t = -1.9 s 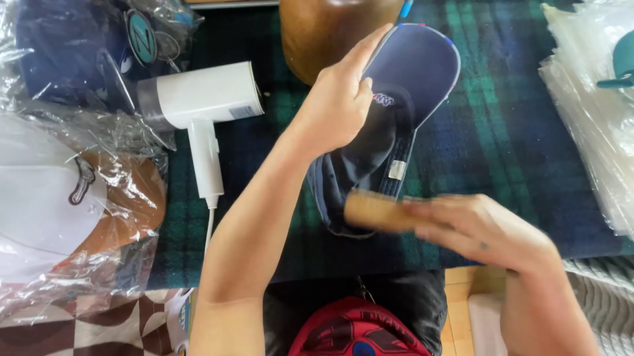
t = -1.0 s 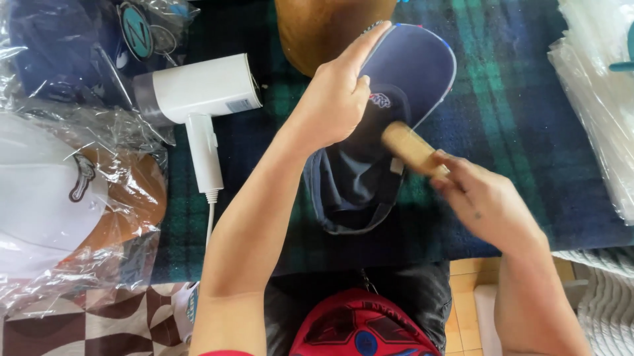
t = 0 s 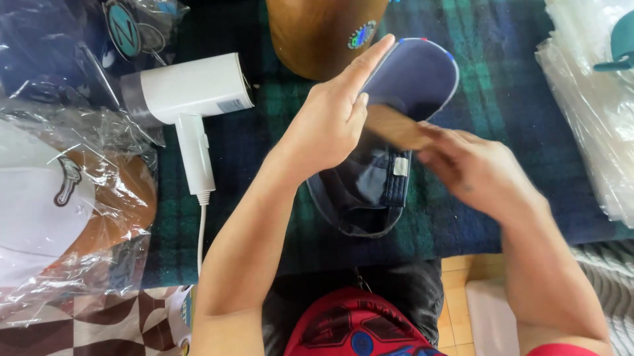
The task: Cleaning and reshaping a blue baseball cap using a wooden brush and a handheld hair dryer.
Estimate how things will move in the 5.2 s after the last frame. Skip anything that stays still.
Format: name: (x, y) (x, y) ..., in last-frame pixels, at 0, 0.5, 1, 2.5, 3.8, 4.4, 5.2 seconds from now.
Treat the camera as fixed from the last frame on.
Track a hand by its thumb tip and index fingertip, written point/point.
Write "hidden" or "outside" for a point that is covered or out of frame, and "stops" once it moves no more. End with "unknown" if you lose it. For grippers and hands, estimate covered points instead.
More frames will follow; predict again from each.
blue Barcelona baseball cap: (381, 140) (375, 140) (372, 159) (368, 140) (349, 173) (343, 172) (360, 138)
wooden brush: (401, 131) (363, 219) (392, 152) (370, 207) (396, 146) (382, 167) (359, 157)
left hand: (361, 98)/(389, 38) (352, 92)/(369, 38) (351, 107)/(369, 53) (337, 99)/(348, 45) (297, 213)/(294, 200) (302, 211)/(294, 192) (331, 186)/(314, 164)
right hand: (425, 158)/(421, 128) (394, 235)/(379, 211) (426, 179)/(416, 154) (402, 228)/(387, 204) (434, 174)/(421, 155) (420, 194)/(410, 184) (390, 179)/(380, 162)

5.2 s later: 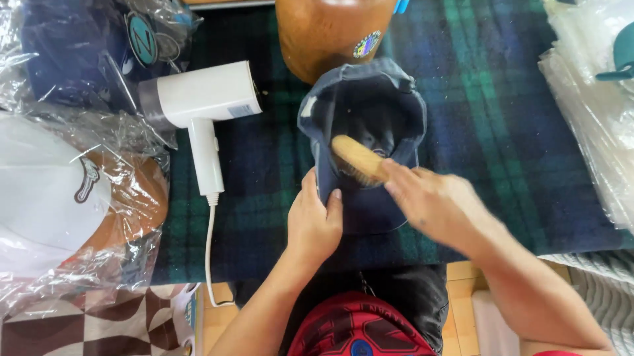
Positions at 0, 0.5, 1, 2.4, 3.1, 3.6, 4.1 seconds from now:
blue Barcelona baseball cap: (365, 143) (366, 155) (365, 153) (368, 171) (374, 169) stops
wooden brush: (364, 161) (402, 129) (368, 163) (418, 139) (447, 162) (361, 224) (436, 138)
left hand: (336, 189)/(319, 167) (335, 201)/(311, 165) (333, 200)/(314, 166) (324, 217)/(329, 220) (321, 209)/(318, 180) (310, 217)/(318, 184) (321, 213)/(315, 181)
right hand: (393, 183)/(383, 167) (420, 162)/(416, 136) (401, 186)/(389, 171) (441, 164)/(437, 137) (470, 198)/(469, 172) (401, 248)/(379, 225) (457, 170)/(457, 148)

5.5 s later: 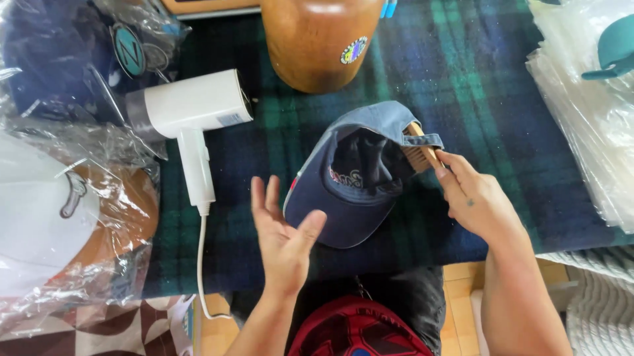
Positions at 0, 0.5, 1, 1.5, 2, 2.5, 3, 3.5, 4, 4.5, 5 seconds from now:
blue Barcelona baseball cap: (352, 175) (334, 139) (334, 145) (339, 186) (329, 190) (332, 188) (330, 191) (276, 165) (365, 128) (360, 133) (370, 168)
wooden brush: (423, 149) (415, 152) (424, 152) (348, 199) (408, 157) (340, 215) (411, 164) (422, 219) (348, 160) (344, 197) (341, 176)
left hand: (318, 216)/(257, 182) (329, 211)/(279, 173) (313, 195)/(320, 208) (317, 241)/(332, 259) (298, 242)/(315, 255) (302, 242)/(315, 258) (294, 243)/(309, 252) (218, 201)/(218, 210) (349, 74)/(341, 47) (341, 81)/(335, 57) (302, 148)/(294, 119)
right hand: (441, 170)/(435, 158) (440, 173)/(434, 159) (448, 182)/(445, 157) (377, 228)/(367, 201) (429, 184)/(427, 161) (376, 245)/(366, 216) (437, 200)/(435, 174) (464, 254)/(454, 221) (380, 180)/(374, 185) (380, 220)/(368, 197) (381, 199)/(373, 177)

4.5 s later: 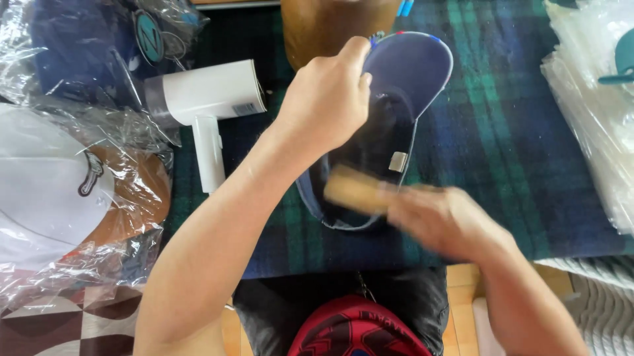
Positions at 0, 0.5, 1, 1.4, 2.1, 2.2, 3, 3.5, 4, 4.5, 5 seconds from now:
blue Barcelona baseball cap: (381, 131) (387, 167) (365, 165) (325, 133) (364, 179) (364, 171) (345, 11) (367, 62) (362, 149) (361, 156) (363, 156)
wooden brush: (363, 193) (362, 171) (439, 118) (452, 118) hidden hidden hidden hidden (505, 183) stops
left hand: (366, 78)/(362, 55) (321, 144)/(315, 116) (287, 141)/(284, 117) (257, 167)/(249, 149) (312, 110)/(314, 108) (330, 116)/(330, 83) outside outside (292, 54)/(295, 21) (292, 76)/(305, 68) (286, 63)/(303, 23)
right hand: (395, 218)/(384, 195) (398, 197)/(391, 175) (450, 138)/(448, 134) (461, 133)/(433, 136) (392, 100)/(384, 83) (406, 76)/(400, 56) outside (407, 18)/(398, 1) (446, 60)/(433, 27) (414, 47)/(392, 30) (456, 53)/(413, 42)

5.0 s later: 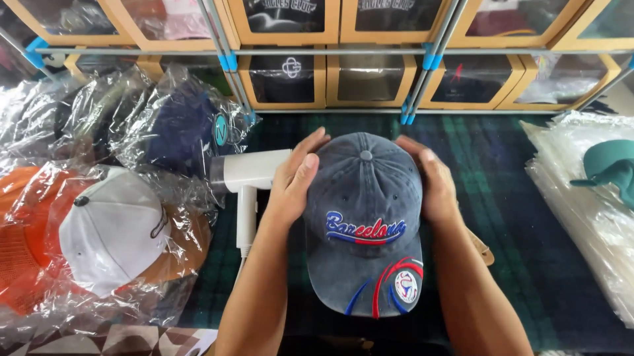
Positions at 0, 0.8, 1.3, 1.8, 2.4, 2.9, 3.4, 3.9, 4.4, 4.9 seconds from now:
wooden brush: (481, 250) (429, 188) (491, 172) (405, 155) (451, 182) (433, 200) (426, 184) (428, 191) (424, 189) (403, 145)
left hand: (312, 156)/(325, 132) (326, 225)/(299, 153) (332, 187)/(322, 145) (331, 192)/(311, 142) (326, 193)/(309, 145) (328, 195)/(312, 147) (328, 197)/(312, 149) (328, 197)/(315, 152) stops
right hand: (428, 154)/(400, 145) (427, 186)/(431, 173) (489, 201)/(490, 179) (423, 185)/(415, 166) (463, 222)/(470, 190) (445, 220)/(439, 201) (426, 189)/(417, 182) (428, 201)/(421, 190) (426, 199)/(418, 190) (448, 195)/(416, 160)

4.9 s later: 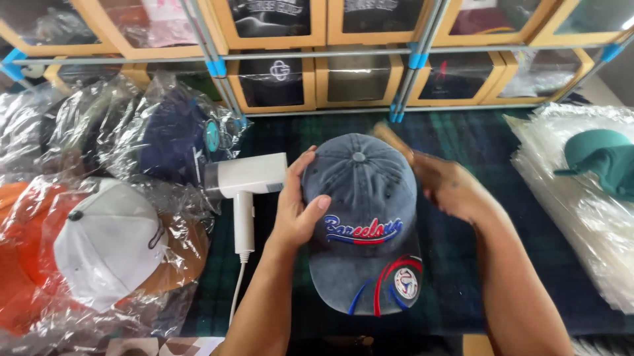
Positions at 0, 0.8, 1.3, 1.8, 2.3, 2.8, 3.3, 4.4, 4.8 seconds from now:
wooden brush: (396, 143) (302, 79) (312, 150) (316, 147) (320, 143) (316, 139) (289, 187) (283, 214) (287, 193)
left hand: (326, 198)/(312, 155) (284, 112)/(287, 77) (307, 166)/(298, 165) (326, 154)/(315, 155) (330, 143)/(308, 149) (296, 156)/(293, 163) (283, 212)/(278, 187) (282, 241)/(274, 217) (279, 217)/(275, 196)
right hand: (442, 191)/(410, 158) (335, 198)/(343, 196) (337, 221)/(333, 204) (343, 228)/(334, 206) (346, 226)/(336, 209) (356, 232)/(345, 213) (361, 192)/(359, 137) stops

